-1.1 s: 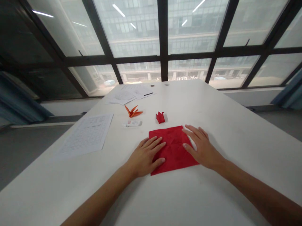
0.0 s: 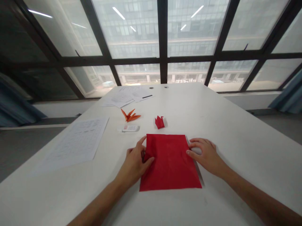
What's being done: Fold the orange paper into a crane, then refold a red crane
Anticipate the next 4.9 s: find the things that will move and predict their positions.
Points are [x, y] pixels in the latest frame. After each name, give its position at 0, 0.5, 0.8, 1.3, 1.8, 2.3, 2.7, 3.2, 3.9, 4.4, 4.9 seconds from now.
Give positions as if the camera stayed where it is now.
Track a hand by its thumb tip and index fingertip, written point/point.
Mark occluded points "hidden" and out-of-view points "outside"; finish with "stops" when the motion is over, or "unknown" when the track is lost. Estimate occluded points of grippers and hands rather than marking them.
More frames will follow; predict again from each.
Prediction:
red square paper sheet: [169, 161] [169, 163] [168, 167] [169, 164] [170, 171] [173, 175] [170, 164] [169, 163] [169, 174] [166, 182] [167, 170]
left hand: [151, 157]/[147, 137] [152, 157]/[146, 138] [151, 155]/[146, 139] [150, 155]/[146, 138] [149, 160]/[152, 162] [147, 163]/[153, 166] [147, 155]/[146, 162] [145, 154]/[151, 151] [153, 161]/[153, 148] [161, 168]/[159, 174] [161, 161]/[159, 165]
right hand: [188, 151]/[189, 151] [188, 154]/[189, 153] [186, 157]/[189, 158] [186, 158]/[187, 154] [188, 156]/[187, 154] [197, 158]/[191, 160] [188, 154]/[187, 154] [187, 150]/[185, 150] [183, 163]/[181, 149] [190, 153]/[171, 170] [196, 165]/[169, 162]

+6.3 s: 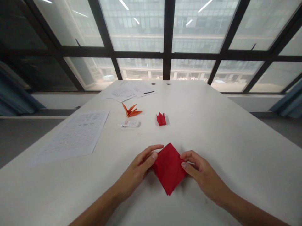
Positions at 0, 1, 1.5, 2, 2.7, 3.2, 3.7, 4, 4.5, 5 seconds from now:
red square paper sheet: [169, 168] [170, 158] [168, 161] [170, 160] [171, 164] [169, 163] [169, 165] [168, 163] [165, 162] [168, 161]
left hand: [156, 152]/[163, 148] [154, 156]/[153, 143] [173, 183]/[175, 170] [168, 179]/[171, 172] [169, 182]/[173, 172] [163, 173]/[166, 155] [151, 160]/[152, 144] [152, 153]/[149, 139] [148, 145]/[146, 143] [149, 156]/[154, 148]
right hand: [180, 161]/[180, 160] [187, 157]/[184, 159] [184, 166]/[182, 147] [194, 156]/[184, 149] [192, 169]/[177, 167] [187, 160]/[179, 159] [186, 164]/[180, 157] [188, 161]/[182, 150] [191, 148]/[183, 147] [188, 160]/[184, 151]

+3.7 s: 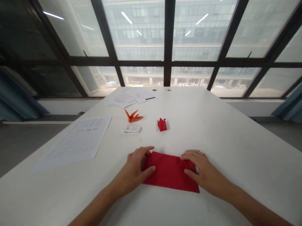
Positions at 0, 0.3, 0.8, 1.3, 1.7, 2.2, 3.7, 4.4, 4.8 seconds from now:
red square paper sheet: [170, 171] [169, 169] [166, 167] [169, 166] [171, 170] [170, 172] [160, 170] [160, 166] [160, 168]
left hand: [152, 166]/[154, 150] [153, 158]/[150, 144] [149, 150]/[148, 149] [151, 162]/[156, 153] [169, 192]/[170, 171] [164, 181]/[166, 176] [152, 162]/[154, 151] [149, 161]/[151, 148] [151, 159]/[154, 150]
right hand: [187, 170]/[181, 162] [189, 166]/[183, 156] [192, 153]/[184, 153] [189, 166]/[185, 156] [193, 165]/[183, 164] [193, 169]/[180, 163] [179, 200]/[167, 180] [179, 203]/[165, 186] [180, 201]/[165, 189]

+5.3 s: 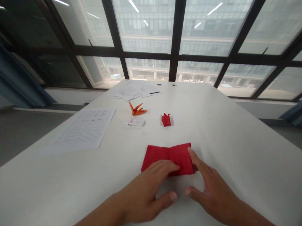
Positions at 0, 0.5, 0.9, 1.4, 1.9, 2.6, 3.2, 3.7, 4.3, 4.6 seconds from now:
red square paper sheet: [170, 157] [174, 163] [174, 164] [170, 162] [171, 160] [170, 159] [171, 162] [170, 156] [173, 170] [169, 171]
left hand: [174, 192]/[181, 169] [169, 183]/[175, 167] [169, 185]/[175, 170] [172, 177]/[169, 181] [175, 183]/[171, 183] [169, 169]/[173, 163] [171, 172]/[172, 162] [163, 171]/[167, 166] [161, 160]/[161, 161] [152, 149]/[156, 150]
right hand: [185, 187]/[185, 152] [199, 163]/[184, 158] [198, 176]/[179, 172] [184, 166]/[181, 163] [191, 174]/[180, 163] [185, 161]/[181, 156] [184, 164]/[180, 158] [193, 166]/[187, 168] [189, 165]/[185, 157] [195, 162]/[190, 167]

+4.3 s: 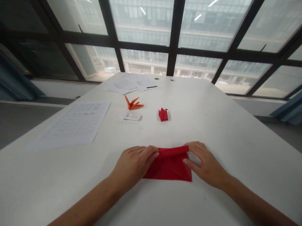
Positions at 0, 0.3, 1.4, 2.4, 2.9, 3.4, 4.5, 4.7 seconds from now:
red square paper sheet: [169, 164] [165, 165] [163, 191] [170, 176] [169, 168] [168, 164] [166, 157] [165, 165]
left hand: [157, 154]/[157, 155] [148, 144]/[152, 145] [166, 162]/[169, 167] [165, 162]/[164, 149] [158, 158]/[158, 148] [150, 151]/[156, 148] [153, 151]/[156, 150] [154, 151]/[157, 149]
right hand: [185, 159]/[182, 151] [191, 156]/[186, 161] [177, 175]/[171, 165] [176, 174]/[174, 155] [182, 172]/[180, 152] [189, 159]/[189, 139] [187, 160]/[183, 154] [190, 153]/[186, 156]

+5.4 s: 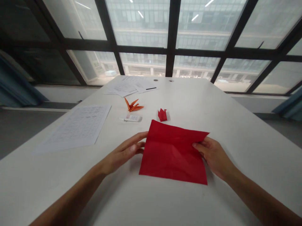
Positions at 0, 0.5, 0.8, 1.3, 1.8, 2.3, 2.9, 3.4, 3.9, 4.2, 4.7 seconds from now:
red square paper sheet: [174, 153] [172, 155] [172, 157] [168, 148] [170, 152] [170, 156] [167, 151] [164, 160] [157, 150] [164, 154] [172, 158]
left hand: [140, 149]/[152, 133] [147, 152]/[151, 130] [147, 151]/[154, 147] [149, 146]/[146, 131] [167, 176]/[172, 157] [172, 178]/[172, 171] [166, 166]/[173, 163] [160, 157]/[159, 145] [162, 163]/[168, 157] [150, 142]/[153, 141] [161, 161]/[162, 161]
right hand: [192, 144]/[187, 139] [190, 147]/[188, 145] [189, 150]/[188, 148] [188, 153]/[187, 140] [191, 158]/[181, 148] [188, 164]/[181, 164] [179, 156]/[176, 149] [177, 160]/[172, 157] [184, 153]/[179, 142] [187, 147]/[183, 138] [187, 154]/[182, 154]

